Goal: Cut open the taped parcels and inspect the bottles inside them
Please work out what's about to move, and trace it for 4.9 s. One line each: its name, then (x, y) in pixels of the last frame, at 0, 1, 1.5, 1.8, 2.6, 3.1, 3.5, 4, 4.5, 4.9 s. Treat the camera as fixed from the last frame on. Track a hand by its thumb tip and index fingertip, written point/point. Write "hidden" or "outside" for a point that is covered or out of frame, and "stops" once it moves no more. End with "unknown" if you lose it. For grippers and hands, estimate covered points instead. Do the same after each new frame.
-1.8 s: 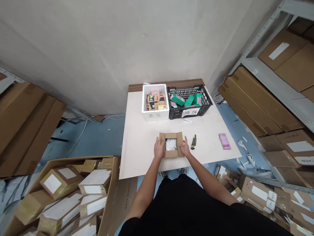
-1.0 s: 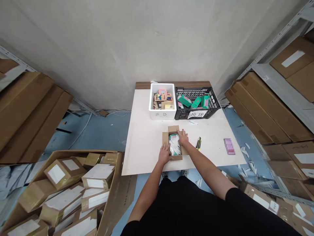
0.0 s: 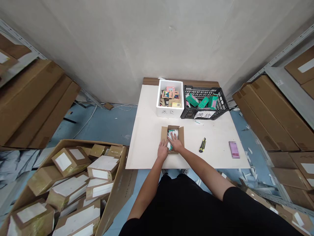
open cardboard box with white packing paper: (173, 139) (172, 138) (172, 138) (168, 136) (156, 134) stops
small green product box with white lid: (172, 135) (171, 132) (171, 134) (169, 130) (181, 137) stops
pink bottle with silver cap: hidden hidden hidden hidden hidden hidden hidden (181, 137) (184, 135) (193, 123)
left hand: (169, 152)/(169, 150) (169, 152)/(170, 150) (170, 151)/(170, 149) (166, 149)/(166, 147) (160, 144)/(163, 138) (183, 135)/(183, 130) (181, 132)/(181, 129) (180, 142)/(182, 132) (180, 143)/(180, 134) (183, 143)/(178, 125)
right hand: (172, 150)/(167, 137) (175, 129)/(173, 124) (169, 136)/(169, 131) (172, 130)/(170, 123) (179, 142)/(184, 130) (184, 142)/(185, 135) (184, 137)/(186, 132) (180, 140)/(182, 135) (185, 134)/(188, 129) (195, 117)/(201, 113)

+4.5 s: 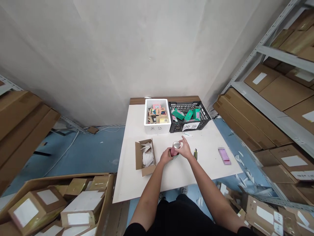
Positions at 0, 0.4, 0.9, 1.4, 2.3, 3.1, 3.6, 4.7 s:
pink bottle with silver cap: (175, 149) (179, 136) (180, 139) (194, 134) (221, 136) (191, 136) (174, 147) hidden
left hand: (173, 158)/(172, 148) (176, 158)/(168, 140) (186, 138)/(174, 124) (200, 131)/(177, 111) (233, 132)/(210, 112) (195, 132)/(192, 117) (174, 144)/(176, 137) (168, 151)/(170, 146)
right hand: (175, 148)/(178, 143) (180, 131)/(185, 126) (183, 134)/(183, 126) (195, 147)/(195, 122) (220, 148)/(223, 127) (191, 148)/(196, 129) (177, 151)/(176, 151) (173, 157)/(173, 150)

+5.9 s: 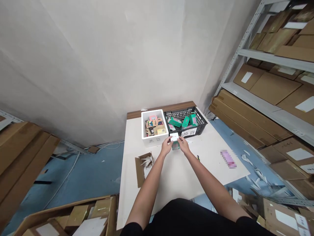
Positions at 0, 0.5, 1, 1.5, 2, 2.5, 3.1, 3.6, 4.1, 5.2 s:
open cardboard box with white packing paper: (145, 167) (145, 167) (145, 167) (149, 170) (159, 161) (263, 176) hidden hidden hidden hidden
small green product box with white lid: (175, 140) (175, 124) stops
small taped parcel with white labels: (91, 228) (91, 228) (91, 228) (91, 228) (91, 228) (91, 228) (91, 228) (91, 228) (91, 228) outside
left hand: (174, 141)/(172, 137) (170, 119)/(169, 114) (156, 137)/(154, 131) (153, 184)/(151, 177) (158, 180)/(159, 179) (259, 196)/(256, 194) outside outside (214, 181)/(217, 169) outside
right hand: (178, 139)/(177, 137) (179, 119)/(181, 114) (162, 137)/(163, 130) (155, 180)/(152, 175) (168, 174)/(165, 174) (270, 205)/(266, 199) unknown

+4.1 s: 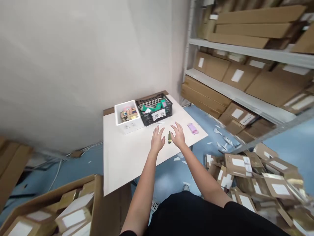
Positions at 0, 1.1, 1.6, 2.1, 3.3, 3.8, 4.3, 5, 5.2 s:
yellow and black utility knife: (170, 137) (170, 137) (170, 137) (170, 137) (170, 137) (170, 137) (169, 137) (141, 134) (141, 138)
small taped parcel with white labels: (75, 213) (78, 218) (88, 210) (77, 213) (132, 143) (138, 145) (143, 146) stops
left hand: (164, 137)/(164, 129) (81, 230)/(73, 231) unknown
right hand: (172, 133)/(170, 126) (76, 216)/(64, 217) (95, 202)/(87, 210) unknown

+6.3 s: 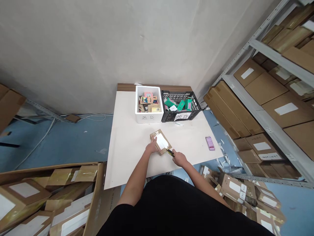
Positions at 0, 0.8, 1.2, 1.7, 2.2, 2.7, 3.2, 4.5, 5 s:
yellow and black utility knife: (170, 153) (179, 147) (183, 138) (176, 142) (175, 143) (178, 148) (174, 141) (173, 144) (169, 144)
left hand: (161, 151)/(156, 137) (168, 149)/(158, 141) (166, 148)/(164, 139) (167, 146)/(162, 138) (167, 147)/(162, 139) (167, 146)/(163, 138) (159, 149)/(155, 140) (162, 150)/(157, 142) (161, 150)/(157, 143)
right hand: (175, 158)/(172, 153) (183, 152)/(180, 147) (184, 143)/(184, 143) (178, 144)/(178, 142) (176, 149)/(176, 146) (179, 150)/(179, 149) (168, 144)/(175, 140) (172, 146)/(173, 144) (169, 148)/(170, 145)

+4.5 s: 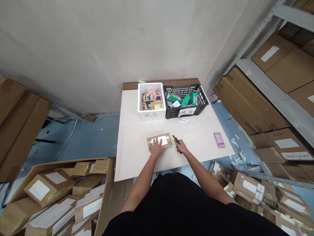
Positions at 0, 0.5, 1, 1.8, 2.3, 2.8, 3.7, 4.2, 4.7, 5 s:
yellow and black utility knife: (177, 142) (173, 141) (174, 145) (178, 137) (167, 148) (164, 143) (158, 135) (166, 148) (178, 150) (182, 151)
small taped parcel with white labels: (159, 142) (160, 143) (160, 143) (168, 145) (155, 146) (157, 144) (160, 142) stops
left hand: (165, 148)/(161, 139) (165, 147)/(161, 140) (165, 147)/(161, 140) (167, 152)/(164, 144) (153, 148)/(149, 145) (151, 144)/(148, 138) (161, 150)/(159, 138) (161, 150)/(158, 138) (164, 145)/(160, 135) (162, 148)/(165, 137)
right hand: (176, 143)/(177, 142) (172, 146)/(174, 143) (175, 149)/(176, 147) (173, 138)/(176, 140) (166, 144)/(166, 147) unknown

